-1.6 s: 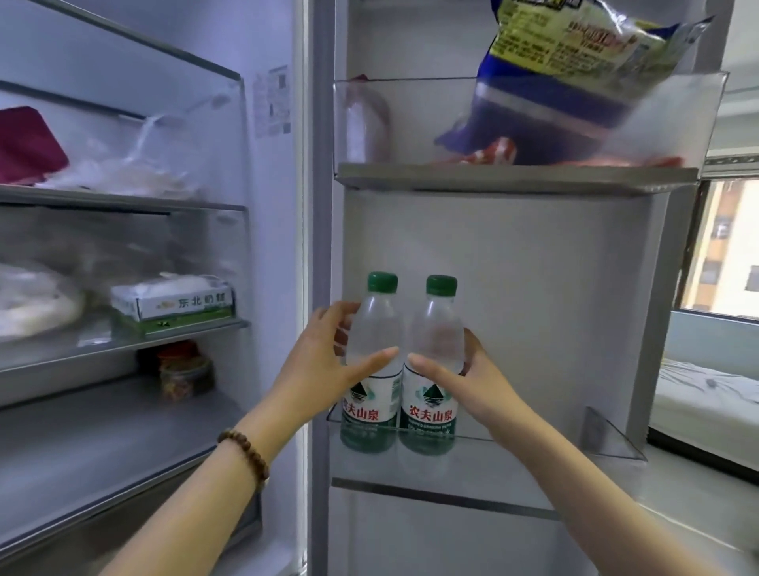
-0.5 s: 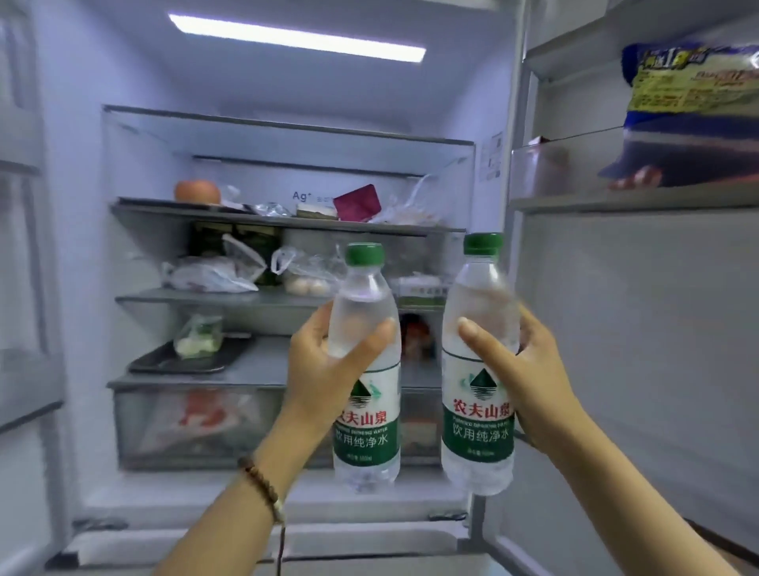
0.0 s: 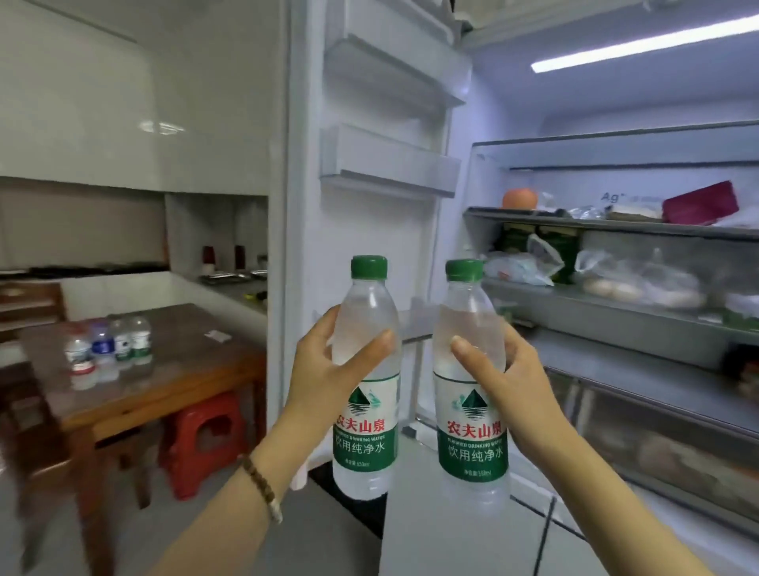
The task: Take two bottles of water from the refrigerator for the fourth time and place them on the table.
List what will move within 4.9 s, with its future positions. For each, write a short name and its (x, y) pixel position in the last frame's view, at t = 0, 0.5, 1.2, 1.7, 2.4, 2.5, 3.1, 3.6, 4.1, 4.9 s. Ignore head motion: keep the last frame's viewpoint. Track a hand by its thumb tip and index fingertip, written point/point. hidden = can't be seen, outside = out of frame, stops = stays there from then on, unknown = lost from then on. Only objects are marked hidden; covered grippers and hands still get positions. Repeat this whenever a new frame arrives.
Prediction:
green-capped water bottle: (366, 380) outside (48, 310) (116, 298) (136, 312) (136, 315) (133, 326) (132, 323) (131, 326) (127, 330)
green-capped water bottle: (470, 387) (111, 376) (130, 309) (157, 305) (160, 323) (158, 325) (149, 335) stops
left hand: (391, 339)/(378, 311) outside (66, 291)/(60, 287) (131, 291)/(130, 289) (143, 316)/(138, 313) (144, 319)/(136, 319) (134, 331)/(130, 329) (130, 326)/(130, 324) (128, 327)/(128, 325) (138, 315)/(136, 304)
right hand: (447, 345)/(451, 319) (62, 332)/(83, 322) (110, 280)/(116, 279) (146, 295)/(152, 287) (153, 321)/(153, 314) (151, 325)/(150, 317) (143, 337)/(141, 327) (139, 322)/(139, 322) (137, 320)/(140, 324) (155, 325)/(162, 317)

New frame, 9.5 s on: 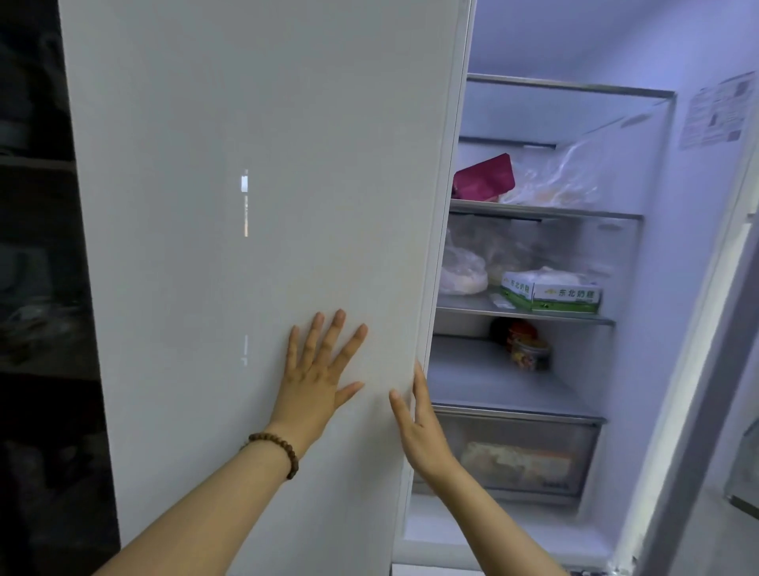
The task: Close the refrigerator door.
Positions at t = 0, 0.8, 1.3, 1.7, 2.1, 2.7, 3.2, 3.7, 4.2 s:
white refrigerator door with empty shelves: (267, 279) (281, 243) stops
white refrigerator door with blue label and snack shelves: (723, 439) (723, 439) (723, 439) outside outside (653, 256) (571, 251) (559, 258) (573, 276)
left hand: (363, 379)/(357, 323) outside unknown
right hand: (388, 391)/(412, 357) outside unknown

